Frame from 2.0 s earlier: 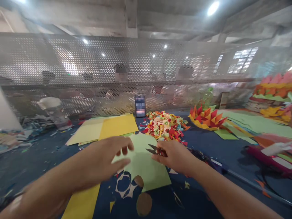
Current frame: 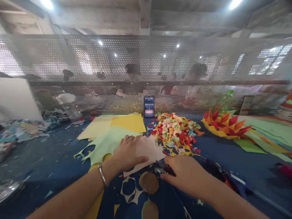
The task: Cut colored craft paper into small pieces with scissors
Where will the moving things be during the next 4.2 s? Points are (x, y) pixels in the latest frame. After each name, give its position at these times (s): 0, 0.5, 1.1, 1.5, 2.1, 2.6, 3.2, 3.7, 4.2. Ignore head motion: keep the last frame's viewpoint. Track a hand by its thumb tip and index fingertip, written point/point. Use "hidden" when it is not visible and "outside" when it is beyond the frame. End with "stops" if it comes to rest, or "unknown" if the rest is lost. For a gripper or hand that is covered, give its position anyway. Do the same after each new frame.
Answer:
pale pink paper sheet with cutouts: (147, 151) (123, 133) (112, 140) stops
creased brown cardboard disc: (149, 182) (149, 182) (149, 182) (152, 181) (155, 177) (154, 179) (154, 181) stops
small pink paper circle: hidden hidden hidden hidden (143, 171) (143, 179) (144, 157) (151, 162) (151, 164)
left hand: (148, 159)/(144, 137) (118, 127)/(117, 120) (137, 164)/(138, 164) (150, 191)/(154, 175) (145, 215)/(150, 209) (138, 173)/(139, 166) (142, 157)/(145, 150) (156, 162)/(151, 166) (156, 162)/(153, 162)
right hand: (164, 175)/(170, 172) (164, 175)/(171, 173) (164, 176)/(169, 173) (166, 175)/(169, 171) (161, 183)/(163, 178) (160, 187)/(161, 177) (161, 186)/(161, 178) (158, 171)/(157, 175) (157, 167)/(157, 174)

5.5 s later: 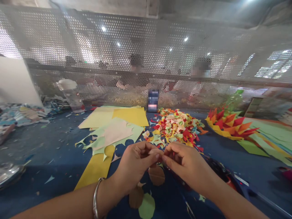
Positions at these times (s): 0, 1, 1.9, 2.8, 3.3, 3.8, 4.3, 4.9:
small pink paper circle: (161, 153) (161, 155) (159, 161) (161, 157) (161, 161) (155, 155) (156, 153) (160, 153)
left hand: (162, 154)/(160, 155) (163, 156)/(158, 157) (158, 167)/(155, 162) (152, 162)/(151, 156) (160, 163)/(164, 163) (161, 151)/(154, 155) (160, 148)/(151, 152) (162, 150)/(154, 147)
right hand: (164, 157)/(167, 162) (165, 159)/(169, 164) (166, 164)/(172, 169) (170, 163)/(175, 167) (167, 167)/(172, 171) (169, 158)/(167, 160) (163, 161)/(159, 161) (165, 158)/(165, 161)

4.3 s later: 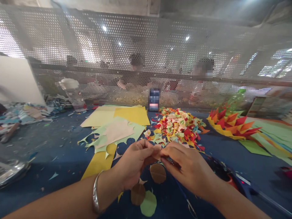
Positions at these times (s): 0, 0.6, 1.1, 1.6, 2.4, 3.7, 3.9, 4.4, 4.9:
small pink paper circle: (157, 151) (161, 151) (164, 150) (164, 151) (161, 153) (162, 157) (164, 159) (162, 158) (155, 163)
left hand: (161, 146)/(153, 150) (164, 148)/(156, 145) (167, 153)/(163, 150) (166, 154)/(163, 151) (169, 156)/(164, 155) (171, 162)/(167, 171) (171, 161)/(169, 176) (172, 161)/(164, 172) (155, 162)/(150, 172)
right hand: (165, 159)/(161, 159) (167, 156)/(166, 159) (167, 152)/(170, 158) (168, 154)/(170, 158) (166, 154)/(167, 158) (164, 153)/(167, 160) (166, 151)/(170, 160) (166, 152)/(170, 162) (160, 157)/(165, 166)

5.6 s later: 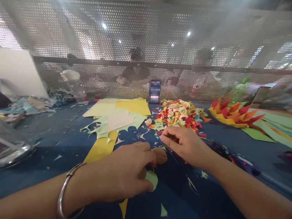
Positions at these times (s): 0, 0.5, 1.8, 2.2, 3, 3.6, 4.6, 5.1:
small green paper circle: (151, 181) (151, 183) (154, 138) (159, 139) (158, 136) (156, 138) (157, 140) (158, 139)
left hand: (152, 188)/(158, 173) (148, 184)/(152, 178) (157, 135)/(154, 139) (159, 142)/(157, 146) (155, 137)/(155, 142) (156, 144)/(155, 145) (161, 146)/(155, 148) (154, 145)/(152, 146)
right hand: (162, 138)/(167, 145) (161, 140)/(164, 147) (162, 141)/(160, 144) (163, 141)/(164, 144) (161, 139)/(161, 137) (159, 140)/(160, 144) (164, 147)/(167, 149) (165, 145)/(168, 148)

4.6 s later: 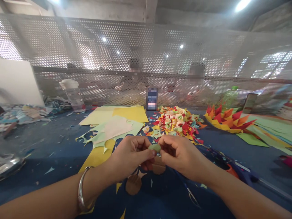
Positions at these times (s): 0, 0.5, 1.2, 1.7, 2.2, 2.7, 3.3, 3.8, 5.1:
small green paper circle: (155, 148) (155, 147) (154, 149) (150, 144) (153, 143) (155, 143) (155, 144) stops
left hand: (159, 154)/(153, 156) (152, 153)/(150, 154) (156, 153)/(156, 152) (154, 141)/(149, 145) (155, 142)/(152, 141) (157, 141)/(157, 147) (161, 148)/(157, 149) (158, 151)/(158, 151) (158, 150)/(156, 162)
right hand: (161, 155)/(164, 157) (163, 153)/(166, 156) (163, 153)/(164, 156) (158, 151)/(155, 151) (158, 149)/(158, 152) (158, 147)/(160, 150) (158, 147)/(160, 151) (159, 149)/(157, 146) (159, 148)/(160, 151)

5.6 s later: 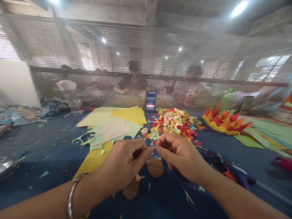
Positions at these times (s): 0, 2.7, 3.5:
left hand: (152, 149)/(143, 163) (156, 149)/(153, 153) (135, 171)/(140, 163)

